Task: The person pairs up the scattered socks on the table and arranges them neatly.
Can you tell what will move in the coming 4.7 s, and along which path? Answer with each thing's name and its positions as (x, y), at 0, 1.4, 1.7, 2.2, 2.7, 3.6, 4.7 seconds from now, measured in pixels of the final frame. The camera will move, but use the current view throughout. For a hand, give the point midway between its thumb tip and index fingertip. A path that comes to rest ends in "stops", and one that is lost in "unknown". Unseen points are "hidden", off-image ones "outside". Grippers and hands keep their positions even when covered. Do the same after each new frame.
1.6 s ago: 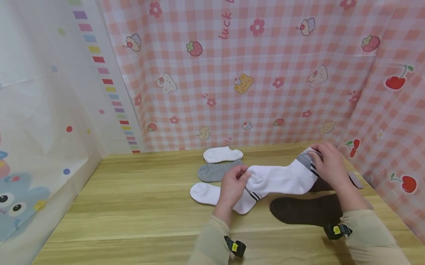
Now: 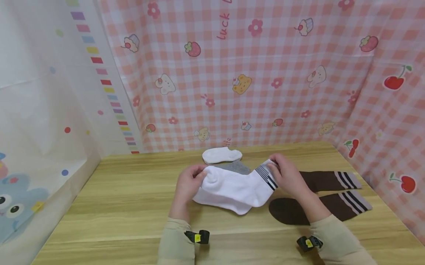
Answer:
white sock with black stripes: (240, 187) (229, 197) stops
left hand: (206, 169) (196, 179) (195, 181) (194, 183) (193, 184) (203, 180) (229, 213)
right hand: (265, 162) (252, 175) (251, 176) (250, 176) (251, 177) (251, 179) (245, 195)

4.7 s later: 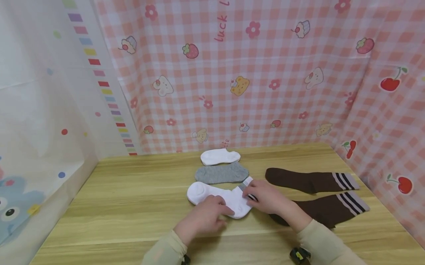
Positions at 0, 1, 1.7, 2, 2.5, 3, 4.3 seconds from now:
left hand: (227, 214) (232, 211) (241, 206) (247, 202) (256, 199) (266, 200) (274, 199)
right hand: (243, 197) (245, 194) (255, 189) (260, 189) (273, 185) (287, 180) (324, 176)

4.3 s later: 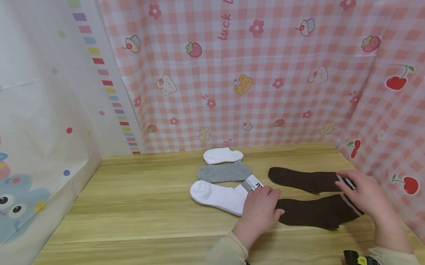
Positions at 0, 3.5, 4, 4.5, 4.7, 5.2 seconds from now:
brown sock with striped cuff: (322, 211) (318, 206) (312, 195) (303, 191) (297, 192) (288, 195)
left hand: (277, 199) (274, 192) (272, 184) (264, 179) (258, 178) (244, 176)

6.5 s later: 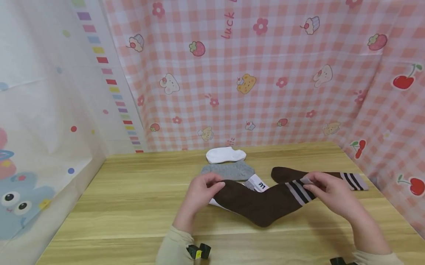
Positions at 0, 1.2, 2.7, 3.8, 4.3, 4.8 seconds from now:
brown sock with striped cuff: (264, 206) (245, 223) (244, 232) stops
left hand: (223, 181) (201, 197) (199, 209) (198, 209) (194, 207) (190, 204)
right hand: (300, 183) (280, 197) (276, 204) (278, 206) (282, 206) (290, 205)

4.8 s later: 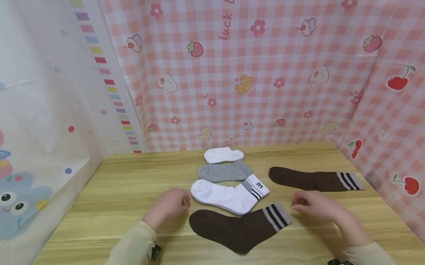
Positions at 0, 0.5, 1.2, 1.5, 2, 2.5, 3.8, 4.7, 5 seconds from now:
brown sock with striped cuff: (316, 181) (316, 181) (316, 181) (316, 181) (316, 181) (316, 181) (319, 181) (319, 194) (320, 196)
left hand: (188, 204) (192, 196) (205, 191) (213, 188) (228, 186) (244, 184) (264, 186) (270, 186) (274, 185)
right hand: (287, 204) (292, 196) (296, 191) (297, 189) (300, 188) (297, 185) (293, 192) (294, 202) (294, 203)

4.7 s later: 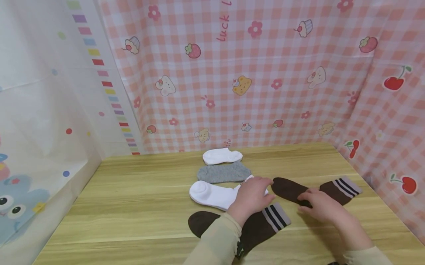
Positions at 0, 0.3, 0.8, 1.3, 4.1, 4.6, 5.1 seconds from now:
brown sock with striped cuff: (317, 194) (318, 196) (317, 202) (318, 204) (322, 204) stops
left hand: (269, 187) (273, 185) (277, 183) (279, 186) (278, 189) (274, 193) (277, 186)
right hand: (293, 202) (293, 204) (299, 196) (308, 189) unknown

